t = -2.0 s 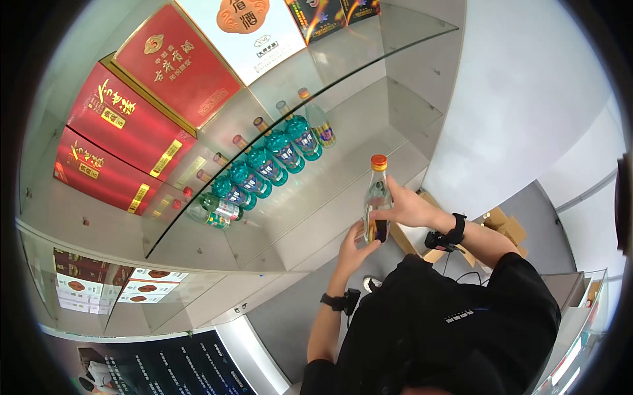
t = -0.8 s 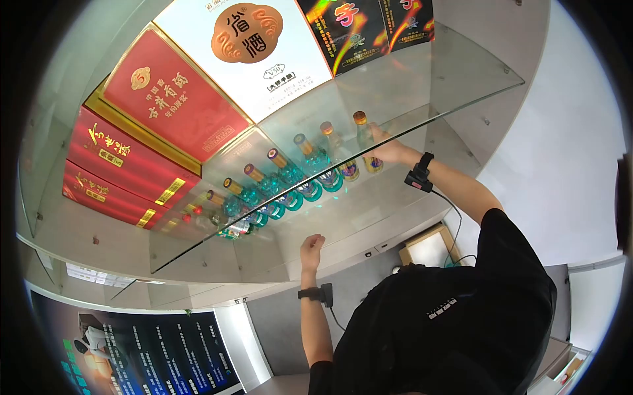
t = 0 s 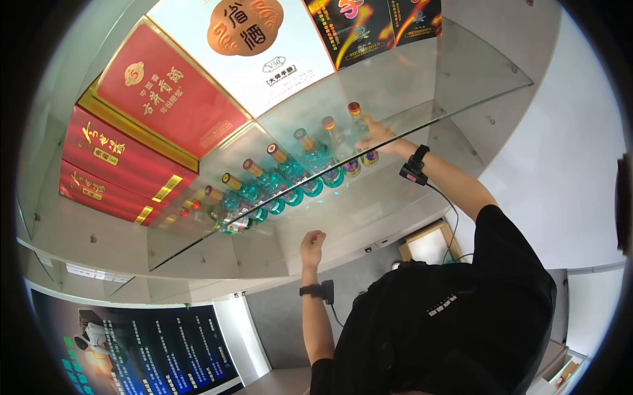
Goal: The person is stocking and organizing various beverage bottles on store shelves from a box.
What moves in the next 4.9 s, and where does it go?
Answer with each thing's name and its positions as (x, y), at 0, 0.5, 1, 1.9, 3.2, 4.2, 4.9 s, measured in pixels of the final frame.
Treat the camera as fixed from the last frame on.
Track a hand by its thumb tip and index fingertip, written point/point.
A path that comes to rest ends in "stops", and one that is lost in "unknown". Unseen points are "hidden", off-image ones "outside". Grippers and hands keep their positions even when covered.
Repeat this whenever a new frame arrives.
teal bottle with gold cap: hidden hidden hidden (471, 293) (456, 258) (517, 313) (524, 295)
left hand: (323, 234)/(320, 232) (325, 237)/(322, 233) (319, 249)/(321, 245) (380, 304)/(379, 304) (449, 271)/(446, 268) (501, 297)/(503, 284) (492, 316)/(493, 286)
right hand: (358, 147)/(361, 120) (355, 141)/(370, 115) (438, 262)/(437, 259) (489, 334)/(485, 333) (470, 327)/(465, 328) (483, 318)/(496, 282) (521, 304)/(531, 264)

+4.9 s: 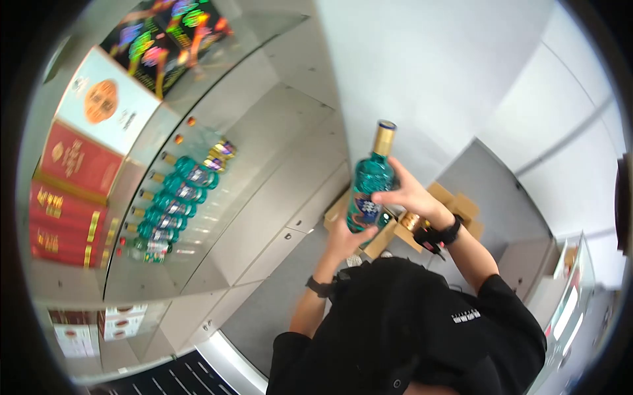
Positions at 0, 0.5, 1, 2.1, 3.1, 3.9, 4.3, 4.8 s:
teal bottle with gold cap: (370, 185) (308, 238) (220, 252) (227, 141) (216, 122) (230, 126) stops
left hand: (374, 229)/(360, 201) (327, 262)/(303, 244) (256, 270)/(233, 255) (240, 165)/(248, 166) (236, 143)/(247, 163) (242, 168)/(248, 171) (252, 205)/(249, 202) (276, 315)/(274, 314)
right hand: (373, 195)/(375, 156) (311, 244)/(312, 207) (225, 260)/(226, 224) (222, 150)/(220, 124) (217, 131)/(212, 110) (235, 138)/(240, 108) (273, 178)/(286, 164) (404, 255)/(401, 256)

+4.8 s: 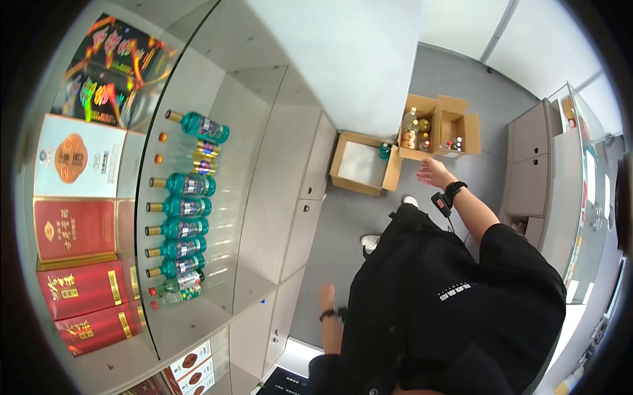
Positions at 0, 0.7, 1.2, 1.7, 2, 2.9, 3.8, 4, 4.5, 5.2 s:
teal bottle with gold cap: (385, 151) (385, 151) (385, 151) (385, 151) (382, 150) (360, 115) (348, 120) (336, 130) (278, 172) (251, 163)
left hand: (333, 285)/(331, 285) (368, 192)/(368, 194) (372, 170)/(374, 172) (378, 203)/(379, 204) (386, 208)/(388, 209) (374, 137)/(339, 123) (362, 144)/(357, 135) (369, 150)/(348, 140) (307, 198)/(290, 190) (270, 194)/(258, 186)
right hand: (421, 159)/(418, 163) (445, 144)/(441, 150) (415, 142)/(416, 146) (381, 149)/(387, 141) (381, 147)/(382, 143) (355, 77)/(366, 77) (359, 102)/(327, 84) (346, 120)/(316, 102) (269, 195)/(251, 156) (232, 174)/(224, 151)

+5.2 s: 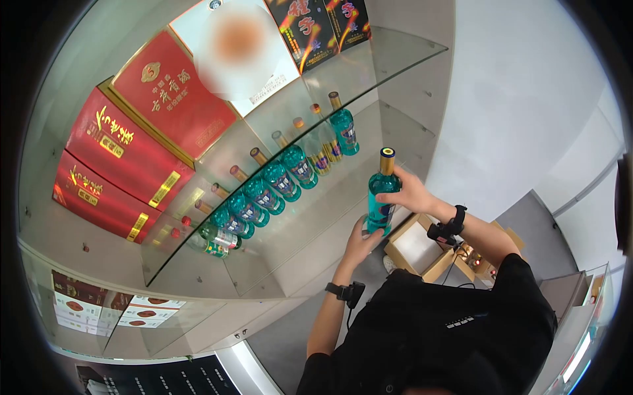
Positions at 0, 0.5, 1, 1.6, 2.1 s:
teal bottle with gold cap: (382, 196) (374, 122) (367, 112) stops
left hand: (383, 231)/(369, 216) (368, 183)/(360, 178) (355, 178)/(355, 179) (354, 179)/(356, 180) (357, 186)/(355, 183)
right hand: (381, 197)/(382, 173) (371, 122)/(371, 106) (363, 111)/(360, 98) (358, 110)/(354, 94) (368, 115)/(377, 103)

